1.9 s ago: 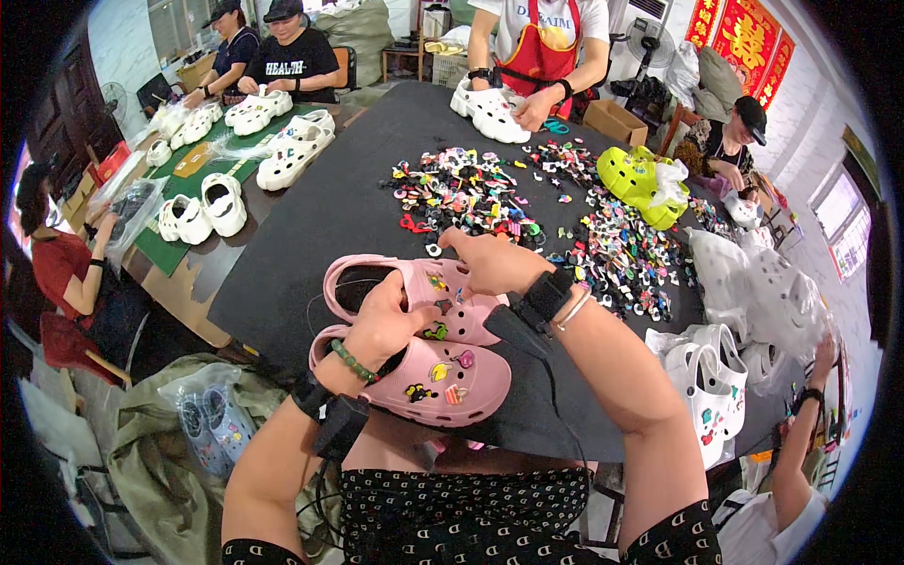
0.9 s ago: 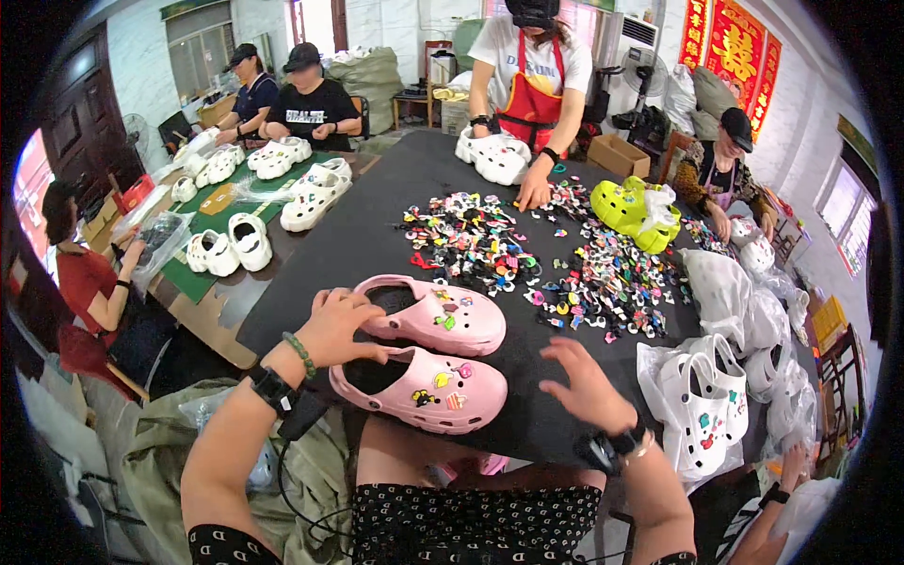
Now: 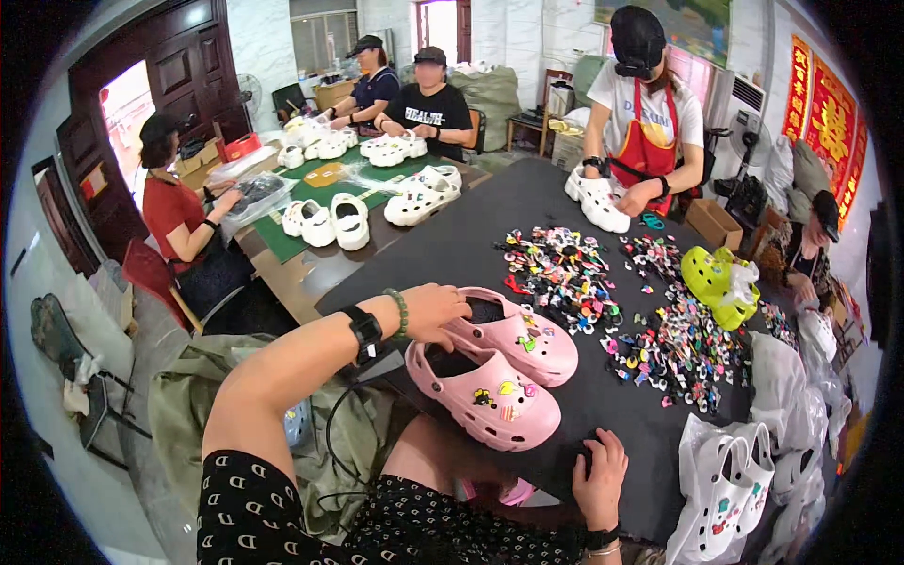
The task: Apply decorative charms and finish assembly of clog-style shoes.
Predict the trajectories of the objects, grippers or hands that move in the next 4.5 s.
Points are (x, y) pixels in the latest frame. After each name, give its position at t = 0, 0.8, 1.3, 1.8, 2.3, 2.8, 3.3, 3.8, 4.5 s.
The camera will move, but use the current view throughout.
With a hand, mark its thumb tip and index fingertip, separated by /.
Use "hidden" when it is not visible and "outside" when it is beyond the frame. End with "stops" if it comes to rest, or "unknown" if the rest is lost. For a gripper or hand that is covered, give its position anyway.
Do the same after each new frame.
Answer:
pink clog with charms: (508, 335) (426, 220) (359, 179) (389, 166) stops
pink clog with charms: (486, 397) (434, 267) (316, 176) (335, 183) stops
white clog with red and teal charms: (720, 494) (720, 494) (720, 494) (720, 494) (720, 494) (705, 495) (704, 489) (704, 521) (626, 503)
white clog with green and teal charms: (754, 476) (754, 476) (754, 476) (754, 476) (754, 476) (747, 466) (743, 474) (749, 471) (638, 428)
clear plastic bag: (696, 483) (696, 483) (696, 483) (696, 483) (696, 483) (696, 483) (696, 483) (673, 490) (461, 361)
left hand: (448, 350)/(468, 319) (383, 228)/(369, 237) (369, 215)/(360, 208) (414, 337)/(411, 313) (444, 344)/(436, 322) (442, 340)/(433, 323) (590, 437)/(610, 405) (641, 496)/(653, 476) (394, 352)/(409, 345)
right hand: (582, 461)/(589, 445) (586, 460)/(593, 444) (587, 464)/(594, 447) (582, 465)/(589, 448) (621, 478)/(630, 462) (726, 475)/(743, 471) (734, 473)/(735, 472) (730, 512)/(741, 504) (659, 476)/(659, 462)

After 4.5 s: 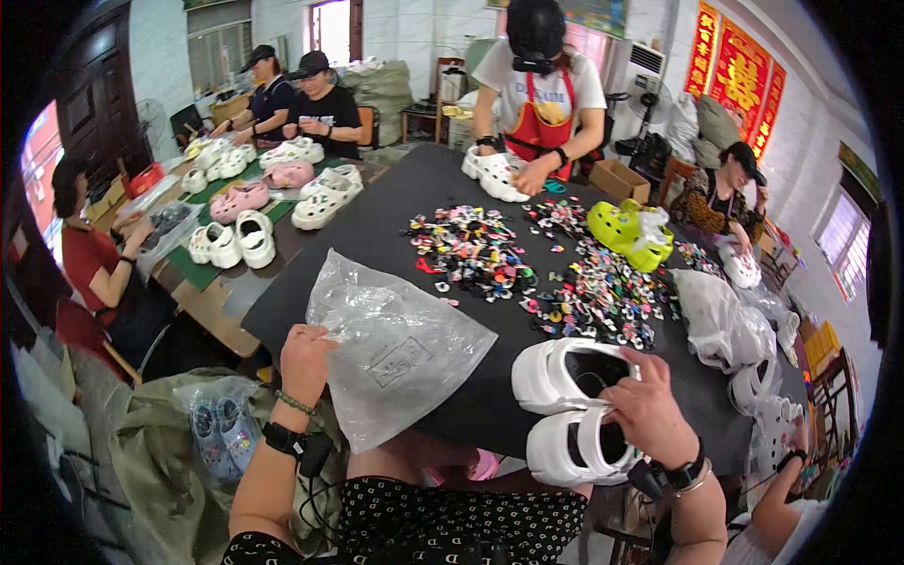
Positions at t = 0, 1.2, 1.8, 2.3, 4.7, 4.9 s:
white clog with red and teal charms: (590, 446) (509, 363) (505, 362) (498, 370) stops
white clog with green and teal charms: (579, 376) (443, 349) (441, 336) stops
clear plastic bag: (391, 349) (346, 330) (308, 318) (382, 351) (256, 191) (227, 178)
left hand: (327, 353)/(339, 344) (308, 372)/(297, 345) (272, 349)/(269, 344) (331, 421)/(330, 397) (244, 221)/(239, 209) (223, 214)/(205, 209)
right hand: (613, 415)/(609, 401) (476, 373)/(478, 372) (454, 387)/(438, 367) (418, 451)/(418, 388) (568, 420)/(562, 406) (561, 420)/(555, 406)

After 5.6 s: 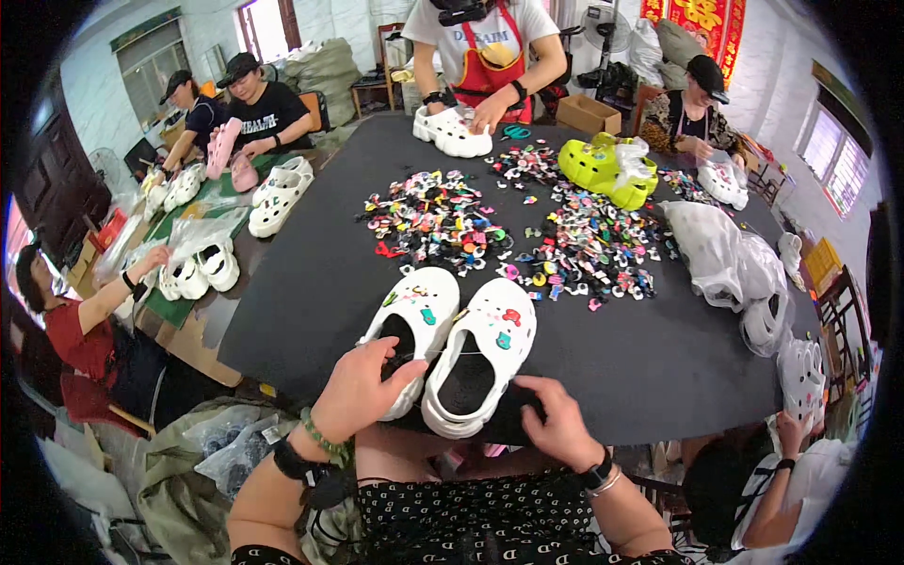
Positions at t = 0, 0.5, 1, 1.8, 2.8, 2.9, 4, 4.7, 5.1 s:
white clog with red and teal charms: (480, 353) (444, 353) (413, 360) (411, 361) (412, 366) stops
white clog with green and teal charms: (410, 329) (410, 290) (397, 296) stops
small teal shoe charm: hidden hidden hidden hidden hidden hidden (511, 287) (436, 348) (440, 347)
left hand: (414, 365)/(394, 345) (402, 332)/(400, 314) (347, 338)/(364, 295) (417, 330)/(410, 333) (424, 347)/(427, 331) (424, 348)/(428, 332) (415, 336)/(421, 339) (414, 342)/(425, 346) (415, 343)/(426, 346)
right hand: (528, 409)/(525, 384) (444, 458)/(429, 430) (568, 352)/(563, 344) (549, 308)/(560, 294) (536, 297)/(537, 284) (537, 297)/(538, 285) (524, 289)/(522, 278) (452, 347)/(449, 339) (454, 348)/(452, 329)

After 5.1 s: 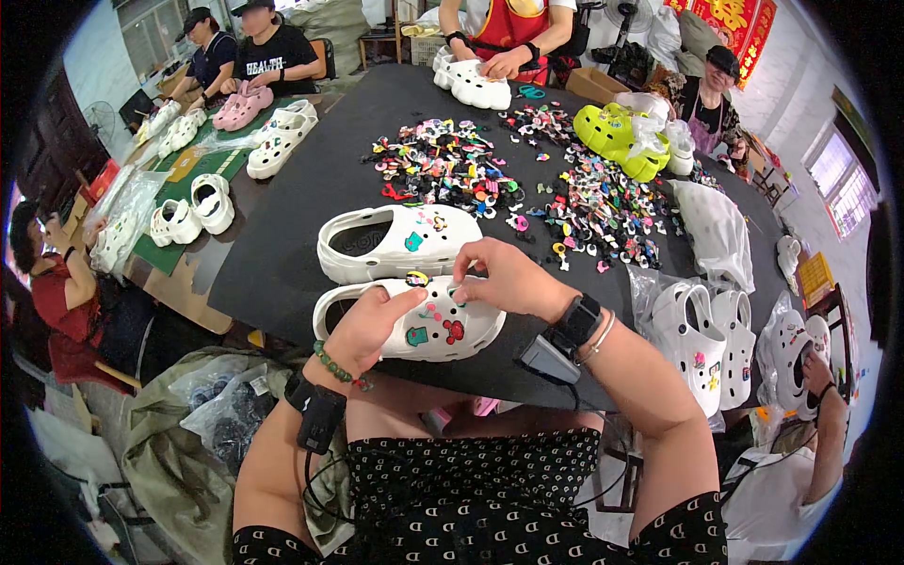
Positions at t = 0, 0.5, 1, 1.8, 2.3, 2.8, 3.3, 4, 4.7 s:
small teal shoe charm: (455, 291) (454, 296) (436, 294) stops
small yellow and black shoe charm: hidden hidden hidden hidden hidden (559, 256) (484, 235) (411, 243) (443, 249)
left hand: (422, 289)/(431, 294) (426, 301)/(434, 299) (416, 273)/(427, 286) (420, 221)/(388, 239) (407, 240)/(401, 237) (402, 242)/(393, 243) (410, 239)/(401, 247) stops
right hand: (461, 297)/(460, 277) (452, 303)/(449, 277) (456, 305)/(458, 275) (463, 351)/(463, 297) (574, 275)/(578, 270) (552, 255)/(561, 249) (489, 242)/(488, 233) (429, 253)/(406, 249) (453, 261)/(450, 253)

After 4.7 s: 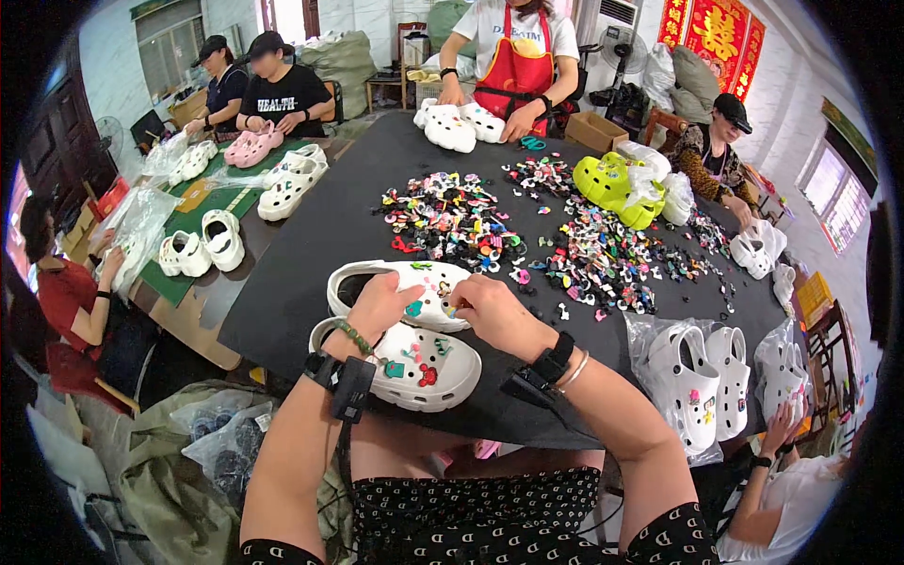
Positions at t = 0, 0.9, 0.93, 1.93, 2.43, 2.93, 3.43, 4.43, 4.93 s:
small yellow and black shoe charm: (451, 302) (427, 285) (427, 286) (426, 297) (432, 305) (437, 300) stops
right hand: (460, 313)/(457, 306) (435, 311)/(437, 299) (436, 312)/(438, 300) (434, 313)/(428, 252) (433, 313)/(435, 257) (435, 312)/(437, 266) (454, 315)/(450, 305) (445, 315)/(451, 261) (447, 315)/(448, 303)

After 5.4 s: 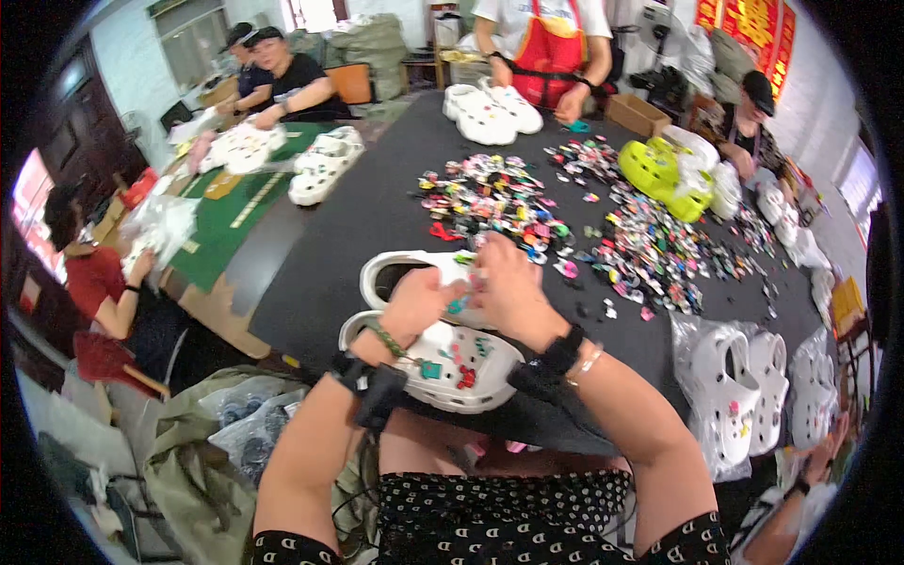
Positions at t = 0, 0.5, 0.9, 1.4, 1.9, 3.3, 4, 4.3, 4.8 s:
white clog with green and teal charms: (438, 284) (451, 287) (455, 284) (457, 283) (460, 280) (454, 285) (461, 287) stops
small yellow and black shoe charm: hidden hidden hidden hidden hidden (512, 287) (580, 304) stops
right hand: (487, 303)/(490, 266) (489, 303)/(495, 251) (488, 300)/(494, 253) (490, 302)/(495, 253) (491, 300)/(495, 251) (515, 299)/(520, 291) (582, 290)/(586, 281) (547, 274)/(559, 256) (556, 254)/(562, 251)

